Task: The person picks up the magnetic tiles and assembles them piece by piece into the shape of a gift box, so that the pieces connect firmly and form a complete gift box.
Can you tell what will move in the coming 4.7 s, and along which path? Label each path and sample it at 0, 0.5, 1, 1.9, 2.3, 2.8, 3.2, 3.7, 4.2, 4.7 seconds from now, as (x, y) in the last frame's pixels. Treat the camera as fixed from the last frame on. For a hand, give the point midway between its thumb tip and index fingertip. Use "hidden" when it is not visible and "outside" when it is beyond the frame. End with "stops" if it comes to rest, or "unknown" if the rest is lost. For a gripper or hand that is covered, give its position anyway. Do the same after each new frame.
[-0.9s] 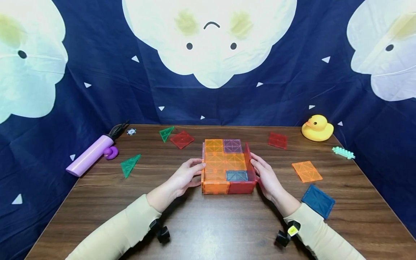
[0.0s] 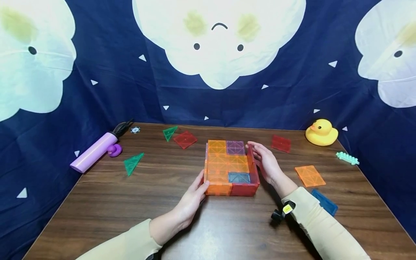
left hand: (202, 176) (198, 171) (193, 154) (190, 152) (195, 160) (195, 160) (195, 160) (197, 160) (198, 161) (199, 164)
right hand: (247, 145) (254, 152) (258, 172) (266, 167) (265, 164) (266, 162) (254, 163) (245, 163) (247, 164) (265, 141)

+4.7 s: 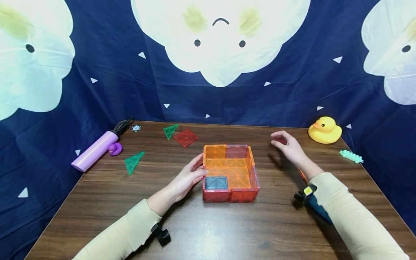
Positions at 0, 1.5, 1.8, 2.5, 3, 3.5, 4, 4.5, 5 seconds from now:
red square magnetic tile: hidden (247, 132) (221, 145) (213, 154) stops
orange square magnetic tile: (304, 176) (304, 176) (304, 176) (304, 176) (304, 176) (304, 176) (309, 171) (303, 166) (267, 150)
right hand: (267, 139) (237, 135) (212, 148) (203, 158) (229, 141) (295, 155) (302, 173) (298, 167) (260, 154)

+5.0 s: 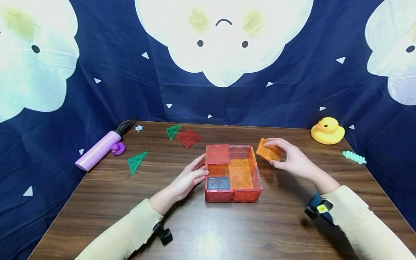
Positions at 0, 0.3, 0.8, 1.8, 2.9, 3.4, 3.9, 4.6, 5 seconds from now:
orange square magnetic tile: (269, 150) (248, 153) (243, 155) stops
blue square magnetic tile: (321, 204) (321, 204) (321, 204) (321, 204) (327, 204) (322, 198) (293, 174) (237, 174) (219, 178)
right hand: (262, 155) (242, 159) (236, 159) (256, 151) (318, 204) (312, 199) (284, 178) (228, 181) (210, 184)

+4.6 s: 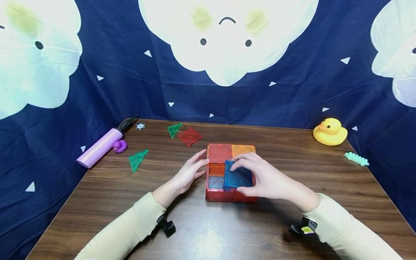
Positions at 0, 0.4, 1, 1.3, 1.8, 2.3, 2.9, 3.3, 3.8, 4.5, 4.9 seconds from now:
blue square magnetic tile: (238, 175) (220, 178) (219, 178) (220, 178) stops
red square magnetic tile: (190, 136) (190, 136) (190, 136) (190, 136) (190, 136) (190, 136) (190, 136) (190, 136) (196, 136) (197, 134) (222, 132)
right hand: (229, 181) (211, 184) (210, 184) (210, 184) (211, 185) (210, 183) (241, 145) (244, 147) stops

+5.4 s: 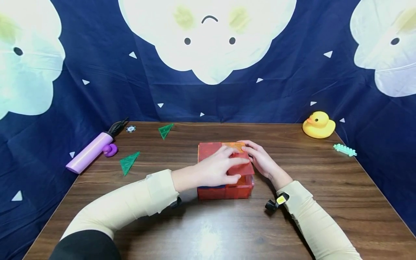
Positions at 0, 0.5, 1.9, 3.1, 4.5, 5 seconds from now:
red square magnetic tile: (209, 151) (209, 151) (211, 152) (225, 143) (239, 151) (240, 150)
orange square magnetic tile: (235, 147) (235, 147) (235, 152) (243, 159) (243, 172) (244, 170)
blue square magnetic tile: (207, 174) (207, 174) (212, 174) (208, 157) (214, 152) (216, 150)
red square magnetic tile: (240, 165) (241, 175) (239, 173) (226, 175) (217, 174) (218, 173)
left hand: (239, 169) (240, 180) (201, 169) (193, 160) (199, 170) (182, 166)
right hand: (235, 146) (234, 146) (234, 146) (252, 160) (240, 147) (242, 146)

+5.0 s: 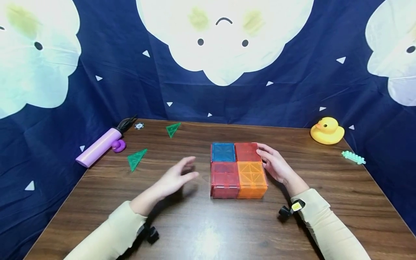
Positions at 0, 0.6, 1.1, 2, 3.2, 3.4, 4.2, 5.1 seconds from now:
green triangular magnetic tile: (136, 159) (137, 157) (138, 158) (221, 152) (224, 157) stops
green triangular magnetic tile: (172, 129) (172, 129) (172, 129) (172, 129) (172, 129) (172, 129) (176, 128) (218, 122)
left hand: (190, 165) (128, 156) (127, 160) (210, 150) (211, 140) (188, 125) (166, 129) (208, 118)

